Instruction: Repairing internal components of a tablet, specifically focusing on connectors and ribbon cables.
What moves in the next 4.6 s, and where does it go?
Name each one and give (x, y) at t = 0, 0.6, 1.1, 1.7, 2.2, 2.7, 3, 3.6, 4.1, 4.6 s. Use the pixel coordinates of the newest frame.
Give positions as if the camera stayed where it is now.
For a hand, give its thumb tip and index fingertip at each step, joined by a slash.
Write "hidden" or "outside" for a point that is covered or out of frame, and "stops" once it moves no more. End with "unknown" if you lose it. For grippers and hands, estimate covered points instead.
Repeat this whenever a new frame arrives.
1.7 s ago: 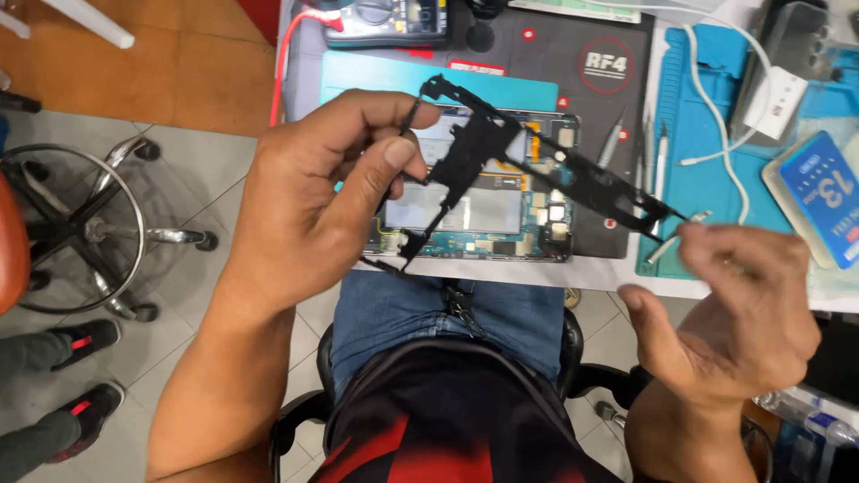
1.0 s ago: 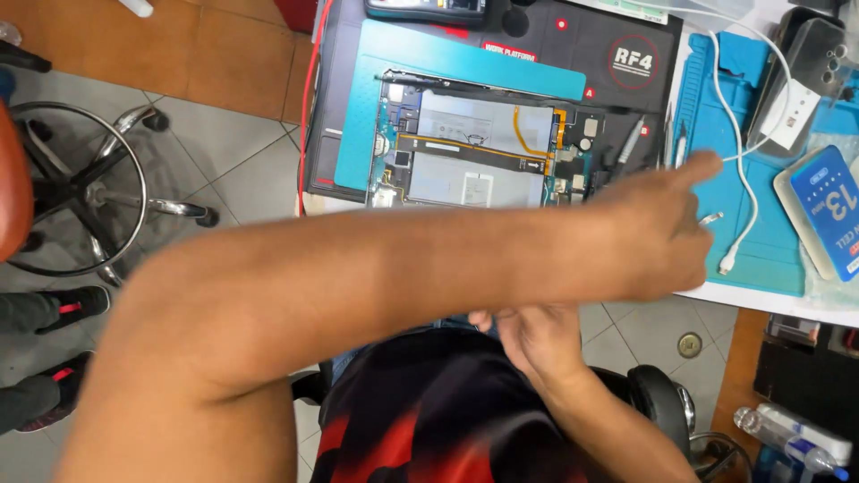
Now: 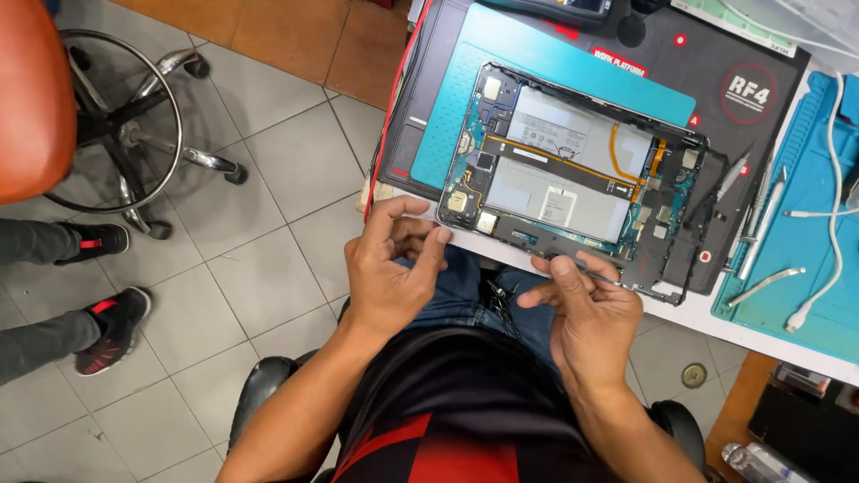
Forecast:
black plastic inner frame: (584, 185) (577, 176) (587, 173) (577, 173) (572, 172) (578, 171) (578, 170) (571, 172) (576, 170) (602, 171)
left hand: (440, 231)/(425, 214) (451, 225)/(454, 217) (458, 225)/(455, 218) (457, 222)/(456, 218) (456, 222)/(459, 220) (452, 223)/(456, 220) (452, 224)/(457, 219) (450, 223)/(456, 219) (458, 224)/(454, 219) (458, 224)/(453, 221)
right hand: (563, 264)/(570, 257) (588, 258)/(590, 257) (662, 274)/(669, 254) (652, 272)/(672, 256) (673, 275)/(687, 253) (672, 281)/(689, 256) (667, 279)/(691, 255) (649, 282)/(683, 256) (658, 279)/(684, 256) (702, 293)/(725, 269)

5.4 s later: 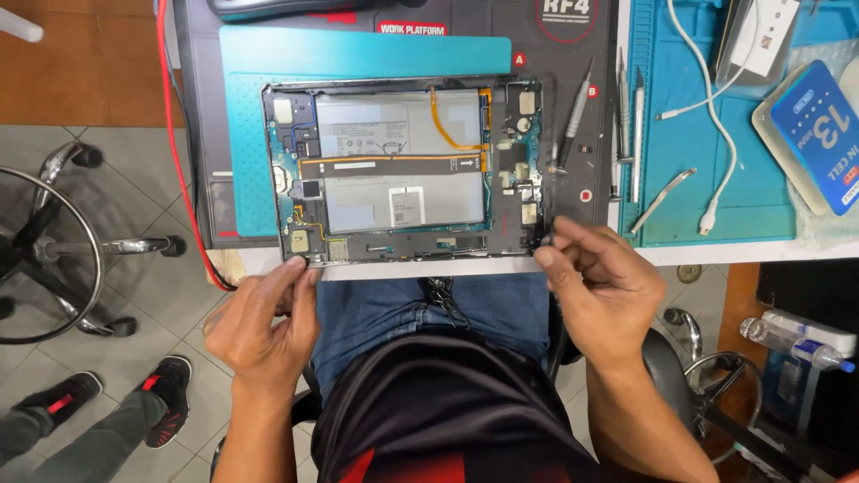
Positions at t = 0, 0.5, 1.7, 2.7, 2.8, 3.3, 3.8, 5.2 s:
left hand: (306, 263)/(304, 260) (312, 265)/(299, 262) (314, 266)/(300, 264) (357, 280)/(340, 279) (397, 276)/(379, 269) (465, 252)/(446, 214) stops
right hand: (543, 251)/(565, 220) (536, 241)/(552, 211) (530, 242)/(547, 209) (536, 226)/(557, 199) (538, 218)/(554, 197) (547, 211)/(548, 212) (554, 217)/(572, 232) (552, 218)/(556, 209)

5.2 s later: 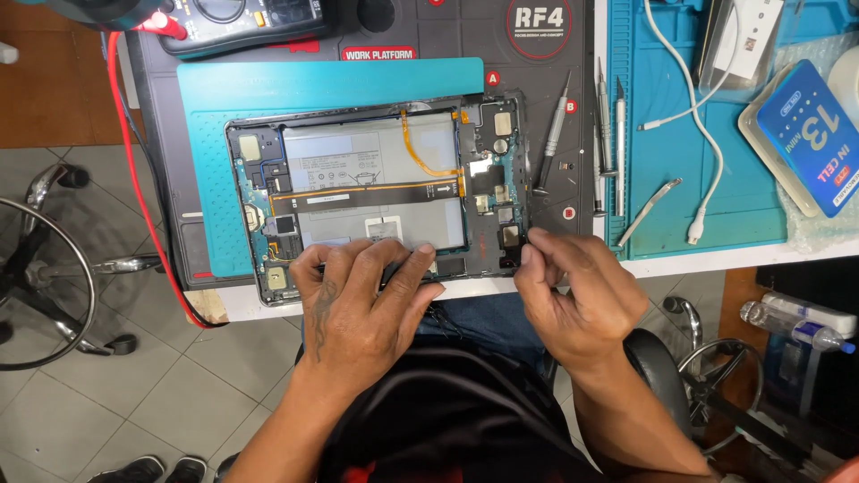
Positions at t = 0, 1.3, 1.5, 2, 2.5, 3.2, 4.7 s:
black plastic inner frame: (380, 196) (389, 223) (387, 221) (386, 213) (387, 205) (387, 197) (382, 197)
right hand: (532, 245)/(536, 235) (481, 339)/(493, 331) (482, 337)/(492, 330) (479, 338)/(493, 328) (481, 332)/(499, 323) (527, 277)/(540, 256) (519, 250)/(535, 227)

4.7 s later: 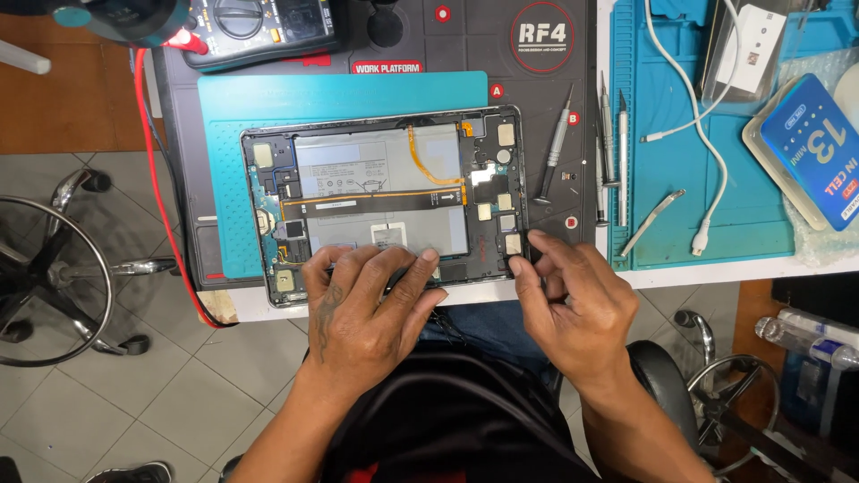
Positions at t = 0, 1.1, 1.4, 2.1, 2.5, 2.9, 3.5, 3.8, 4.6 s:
black plastic inner frame: (387, 204) (376, 235) (391, 254) (413, 259) (416, 258) (392, 282) (413, 272) (406, 272) (454, 261)
opened tablet: (387, 204) (375, 236) (390, 255) (412, 261) (415, 258) (392, 281) (413, 270) (406, 271) (454, 261)
left hand: (445, 287)/(432, 253) (423, 328)/(452, 351) (432, 357)/(446, 388) (442, 371)/(447, 388) (390, 350)/(412, 359) (351, 366)/(374, 345) (390, 370)/(378, 305) (426, 375)/(381, 312) (447, 383)/(417, 339)
right hand: (519, 257)/(535, 236) (491, 340)/(495, 297) (467, 363)/(472, 325) (478, 356)/(485, 345) (483, 359)/(488, 336) (520, 346)/(523, 297) (499, 345)/(514, 333) (498, 350)/(516, 346) (506, 345)/(527, 333)

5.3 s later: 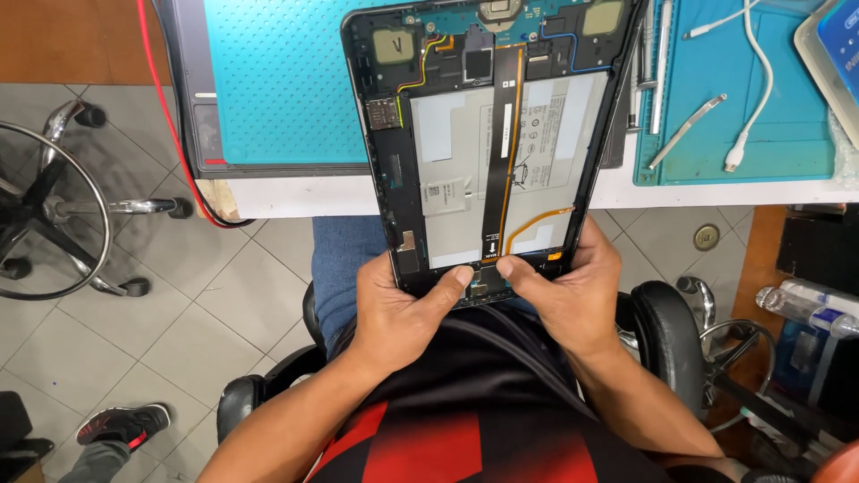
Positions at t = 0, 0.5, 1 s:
black plastic inner frame: (490, 154) (451, 154) (451, 155)
opened tablet: (490, 154) (451, 154) (451, 155)
left hand: (469, 264)/(462, 248) (451, 267)/(442, 258) (448, 268)/(438, 268)
right hand: (494, 256)/(531, 236) (505, 267)/(526, 239) (520, 256)/(536, 265)

